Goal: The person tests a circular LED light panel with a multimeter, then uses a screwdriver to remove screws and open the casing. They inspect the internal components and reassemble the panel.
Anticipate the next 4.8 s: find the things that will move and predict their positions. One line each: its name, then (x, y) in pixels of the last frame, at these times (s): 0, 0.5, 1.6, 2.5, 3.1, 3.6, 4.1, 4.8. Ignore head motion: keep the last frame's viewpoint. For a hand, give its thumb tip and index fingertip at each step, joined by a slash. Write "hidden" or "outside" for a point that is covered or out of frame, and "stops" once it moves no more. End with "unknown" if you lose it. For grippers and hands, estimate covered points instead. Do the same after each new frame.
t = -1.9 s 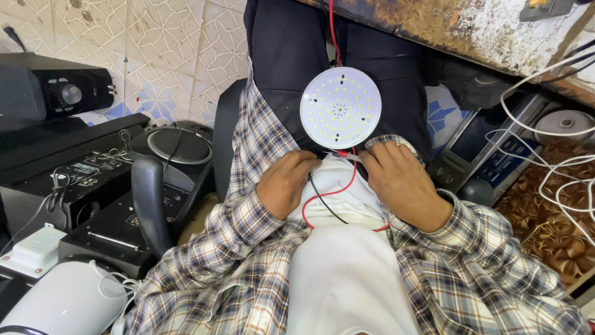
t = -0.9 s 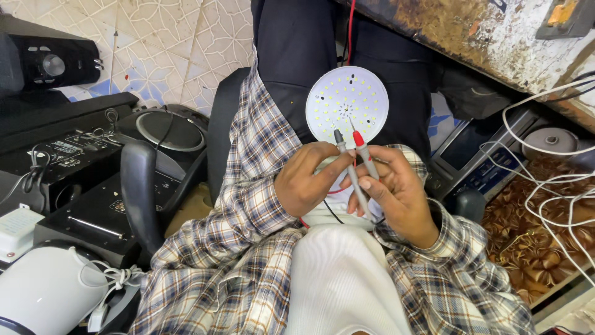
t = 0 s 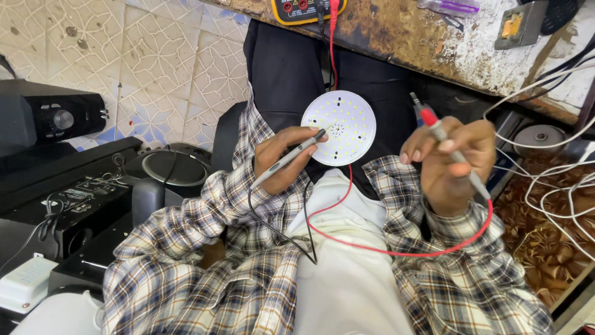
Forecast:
red-tipped multimeter probe: (454, 152) (395, 140) (386, 144) stops
left hand: (315, 149)/(314, 131) (325, 150)/(327, 140) stops
right hand: (459, 168)/(450, 146) (372, 135)/(375, 123) (362, 137)/(363, 135) stops

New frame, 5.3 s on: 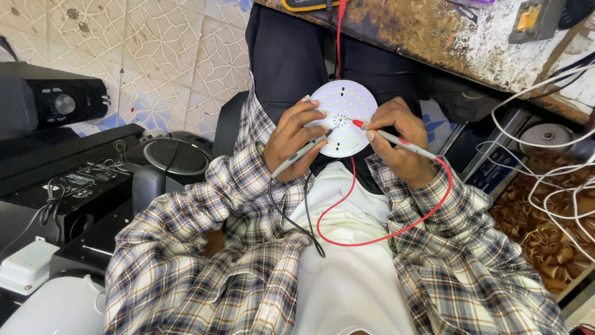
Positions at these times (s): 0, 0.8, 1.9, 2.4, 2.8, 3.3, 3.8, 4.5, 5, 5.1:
red-tipped multimeter probe: (392, 140) (377, 181) (371, 177) stops
black-tipped multimeter probe: (299, 154) (341, 215) (337, 181) stops
purple-handled screwdriver: (470, 2) hidden hidden (455, 12) (514, 83) (346, 121) (345, 119) (314, 133) (297, 131) hidden
left hand: (326, 142)/(327, 132) (333, 211)/(348, 208) (291, 96)/(305, 95) (264, 69)/(274, 63) (328, 169)/(310, 80) (334, 164)/(314, 88) (334, 165)/(313, 89) (334, 162)/(314, 93) stops
right hand: (366, 128)/(367, 128) (405, 187)/(375, 184) (440, 68)/(451, 51) (471, 22)/outside outside (367, 119)/(392, 102) (358, 117)/(377, 96) (322, 142)/(347, 133) (343, 142)/(340, 142) (356, 142)/(335, 150)

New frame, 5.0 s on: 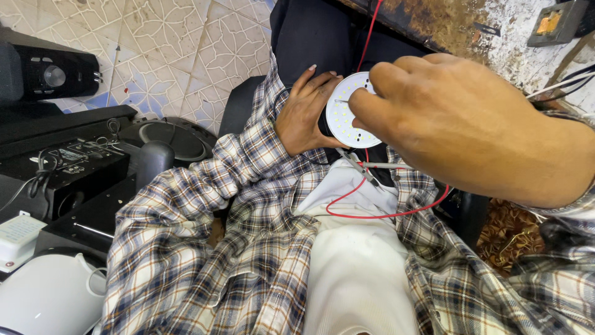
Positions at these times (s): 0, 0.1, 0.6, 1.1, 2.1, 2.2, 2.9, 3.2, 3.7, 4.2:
round white LED lamp: (362, 110) (359, 111) (360, 112) (361, 113) (361, 110) (358, 111) (358, 111) (357, 111) (357, 111) (344, 106)
left hand: (353, 151)/(343, 80) (354, 149)/(343, 79) (355, 150)/(343, 81) (354, 151)/(343, 80) (351, 149)/(340, 79) (351, 149)/(342, 80) (350, 148)/(341, 79) (349, 149)/(339, 79) (349, 148)/(340, 80) (339, 120)/(344, 87)
right hand: (387, 117)/(386, 116) (400, 118)/(381, 123) (402, 114)/(385, 119) (340, 109)/(395, 101) (340, 111)/(377, 82) (368, 118)/(374, 126) (346, 113)/(388, 107) (331, 132)/(364, 60) (346, 102)/(399, 102) (375, 143)/(365, 143)

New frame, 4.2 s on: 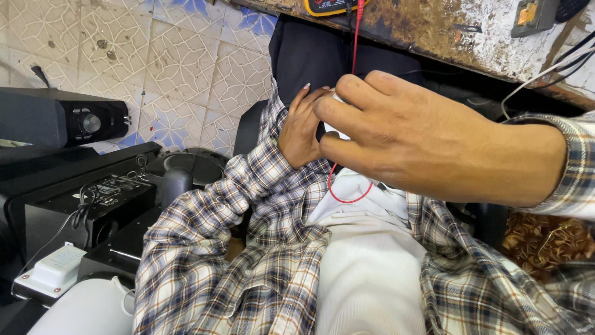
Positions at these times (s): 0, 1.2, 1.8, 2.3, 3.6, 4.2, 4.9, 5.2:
round white LED lamp: (342, 116) (362, 119) (366, 116) (366, 116) (363, 120) stops
purple-handled screwdriver: hidden (453, 109) (558, 107) (539, 101) (445, 137) (450, 135) stops
left hand: (338, 130)/(337, 99) (348, 109)/(349, 103) (428, 9)/outside (370, 146)/(370, 151) (351, 172)/(383, 107) (326, 166)/(335, 164) (327, 168)/(308, 177) (345, 166)/(321, 169)
right hand: (361, 142)/(351, 143) (476, 118)/(482, 112) outside outside (445, 146)/(476, 136) (451, 137)/(481, 130) (444, 142)/(478, 134) (444, 141)/(475, 134)

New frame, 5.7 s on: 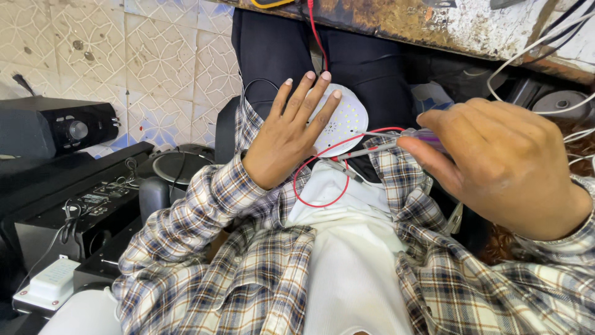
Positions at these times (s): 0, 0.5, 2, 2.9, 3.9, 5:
purple-handled screwdriver: (411, 136) (416, 125) (391, 142) (426, 147) (430, 131) (434, 139)
left hand: (305, 132)/(339, 94) (310, 153)/(333, 83) (327, 161)/(327, 99) (339, 161)/(335, 96) (337, 162)/(328, 97) (358, 148)/(356, 120)
right hand: (399, 141)/(430, 127) (394, 127)/(426, 111) (403, 165)/(407, 160) (425, 170)/(444, 145) (417, 163)/(454, 122) (439, 164)/(426, 148)

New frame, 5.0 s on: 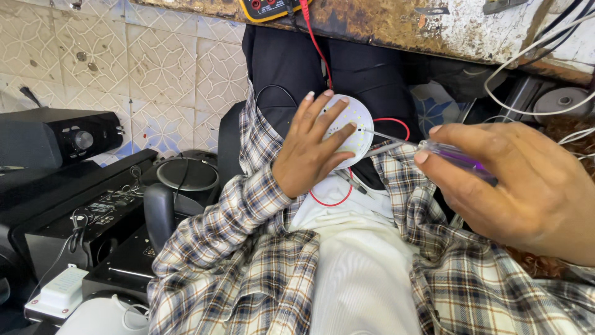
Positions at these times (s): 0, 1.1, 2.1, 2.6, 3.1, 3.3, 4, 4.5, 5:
round white LED lamp: (340, 131) (338, 128) (342, 133) (342, 133) (334, 134) (333, 133) (330, 133) (325, 135) (324, 136)
purple-handled screwdriver: (430, 148) (528, 78) outside hidden hidden hidden (462, 17) stops
metal tweezers: hidden hidden hidden hidden hidden outside (363, 126) (332, 111) (323, 121)
left hand: (357, 155)/(354, 127) (365, 128)/(368, 118) outside (345, 89)/(346, 86) (304, 116)/(307, 111) (302, 119)/(303, 107) (289, 113)/(308, 100) (287, 118)/(305, 101) (299, 118)/(300, 113)
right hand: (435, 172)/(422, 158) (529, 104)/(554, 99) (464, 8)/(458, 1) unknown

